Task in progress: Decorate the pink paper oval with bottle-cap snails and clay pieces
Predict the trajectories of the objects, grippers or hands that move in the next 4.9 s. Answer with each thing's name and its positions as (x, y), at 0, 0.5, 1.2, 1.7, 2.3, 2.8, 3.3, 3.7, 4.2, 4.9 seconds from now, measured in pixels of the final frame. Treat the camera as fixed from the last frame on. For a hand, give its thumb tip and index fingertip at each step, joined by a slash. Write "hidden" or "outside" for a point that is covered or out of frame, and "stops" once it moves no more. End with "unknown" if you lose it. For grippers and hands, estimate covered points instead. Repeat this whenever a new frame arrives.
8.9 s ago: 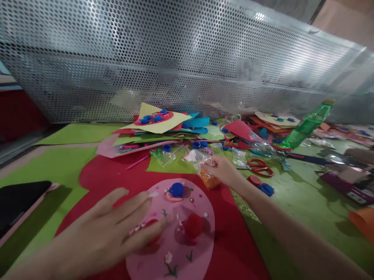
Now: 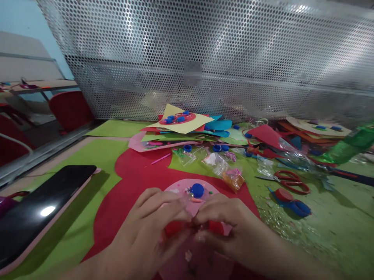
left hand: (191, 218)/(190, 221) (179, 219)/(184, 226) (176, 218)/(185, 226) (179, 224)/(185, 228) (183, 228)/(191, 233) (188, 216)/(195, 208) (160, 193)/(167, 178) (133, 208)/(157, 189) (130, 216)/(146, 198) (126, 222)/(144, 199)
right hand: (193, 238)/(194, 240) (205, 211)/(193, 226) (213, 195)/(193, 171) (211, 206)/(192, 189) (200, 227)/(185, 205) (200, 217)/(191, 199) (218, 186)/(212, 177) stops

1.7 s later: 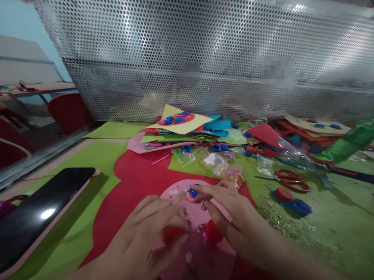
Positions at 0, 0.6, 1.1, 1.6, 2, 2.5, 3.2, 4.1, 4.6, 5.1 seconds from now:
left hand: (178, 226)/(184, 230) (182, 230)/(191, 235) (188, 217)/(194, 209) (160, 194)/(167, 180) (132, 210)/(157, 191) (130, 219)/(146, 200) (125, 225)/(144, 201) (125, 224)/(146, 200) (126, 220)/(144, 199) (122, 221)/(145, 199)
right hand: (210, 207)/(191, 190) (199, 229)/(184, 207) (200, 218)/(190, 200) (217, 186)/(211, 177) (217, 184)/(213, 178) (217, 183)/(213, 179) (217, 184)/(212, 178) (217, 185)/(212, 180) (216, 182)/(212, 180) (215, 185)/(210, 181)

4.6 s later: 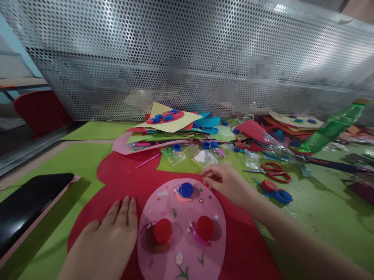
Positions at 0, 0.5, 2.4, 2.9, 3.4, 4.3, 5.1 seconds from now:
left hand: (112, 227)/(133, 203) (106, 229)/(133, 203) (185, 246)/(194, 213) (184, 245)/(194, 219) (186, 245)/(186, 206) (152, 199)/(157, 174) (146, 195)/(155, 182)

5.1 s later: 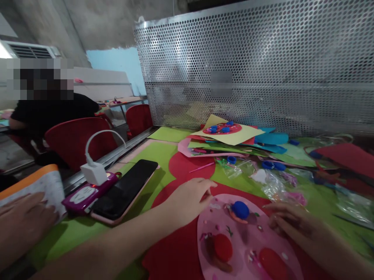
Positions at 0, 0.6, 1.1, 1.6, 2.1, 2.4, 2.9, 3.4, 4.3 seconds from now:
right hand: (272, 220)/(263, 211) (283, 215)/(274, 205) (289, 211)/(280, 201) (288, 212)/(280, 202) (291, 216)/(281, 203) (294, 208)/(287, 197) (292, 213)/(290, 194) (291, 215)/(291, 194) (288, 212)/(284, 195)

